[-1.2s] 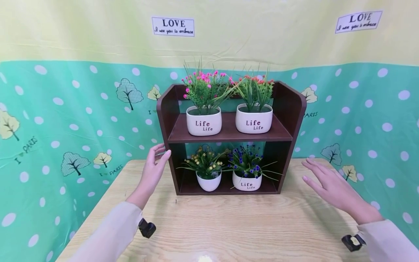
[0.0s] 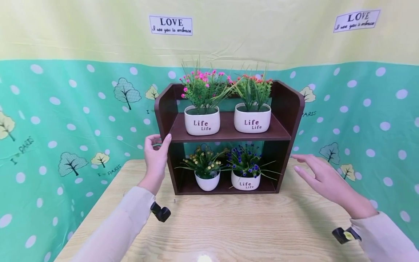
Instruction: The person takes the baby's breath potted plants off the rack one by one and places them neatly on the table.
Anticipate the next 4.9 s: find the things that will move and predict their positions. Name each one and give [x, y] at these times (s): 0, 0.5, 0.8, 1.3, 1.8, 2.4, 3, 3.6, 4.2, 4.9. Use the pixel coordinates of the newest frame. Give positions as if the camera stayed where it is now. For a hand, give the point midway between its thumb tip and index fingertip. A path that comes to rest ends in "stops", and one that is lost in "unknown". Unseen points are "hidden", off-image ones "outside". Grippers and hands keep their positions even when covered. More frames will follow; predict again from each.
orange-flowered plant in white pot: [252, 107] [252, 107] [252, 107] [252, 107] [252, 107] [252, 107] [252, 107] [254, 107] [258, 109] [271, 117]
right hand: [293, 162] [285, 152] [280, 140] [271, 120] [268, 108] [263, 104] [259, 106] [261, 106] [265, 108] [277, 120]

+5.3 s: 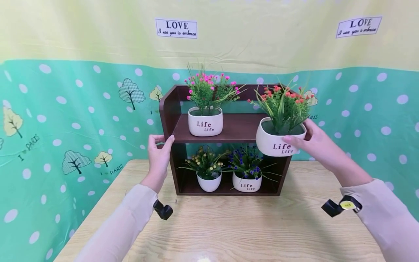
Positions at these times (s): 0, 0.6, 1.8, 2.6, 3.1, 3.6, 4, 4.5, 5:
orange-flowered plant in white pot: [282, 124] [297, 137] [334, 169] [341, 187] [346, 199] [349, 203] [351, 207] [356, 210] [356, 210]
right hand: [292, 137] [305, 147] [348, 173] unknown

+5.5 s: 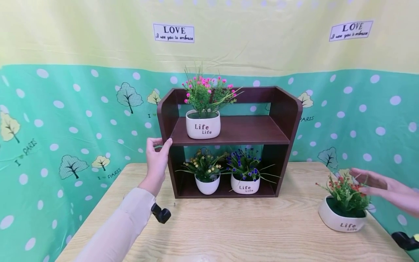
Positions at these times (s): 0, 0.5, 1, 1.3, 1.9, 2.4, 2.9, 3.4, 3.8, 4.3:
right hand: [354, 179] [342, 163] [319, 153] [305, 148] [272, 139] [248, 128] [230, 118] [217, 115] [213, 114] unknown

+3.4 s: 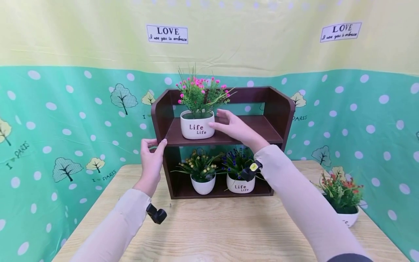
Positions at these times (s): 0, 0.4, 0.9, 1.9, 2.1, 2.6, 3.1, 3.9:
pink-flowered plant in white pot: [198, 111] [198, 111] [198, 111] [199, 113] [200, 112] [205, 112] [212, 111] [237, 119]

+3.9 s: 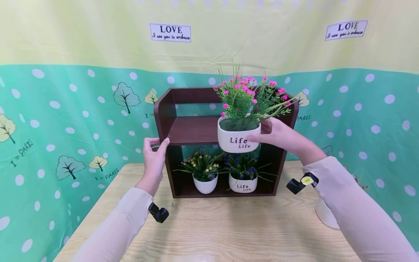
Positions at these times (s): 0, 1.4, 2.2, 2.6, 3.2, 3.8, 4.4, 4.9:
pink-flowered plant in white pot: [240, 119] [295, 155] [297, 175] [293, 187] [292, 196] stops
right hand: [247, 135] [304, 171] [308, 190] [303, 205] [308, 217] [306, 215] [307, 213] [315, 200]

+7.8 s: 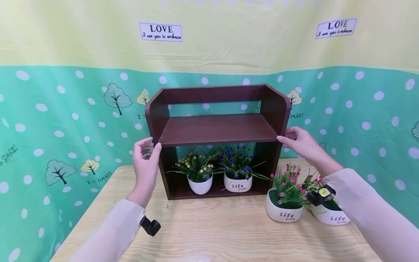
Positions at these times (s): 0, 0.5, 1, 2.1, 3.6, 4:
left hand: [153, 141] [180, 160] [188, 168] [217, 194] [227, 177] [227, 178]

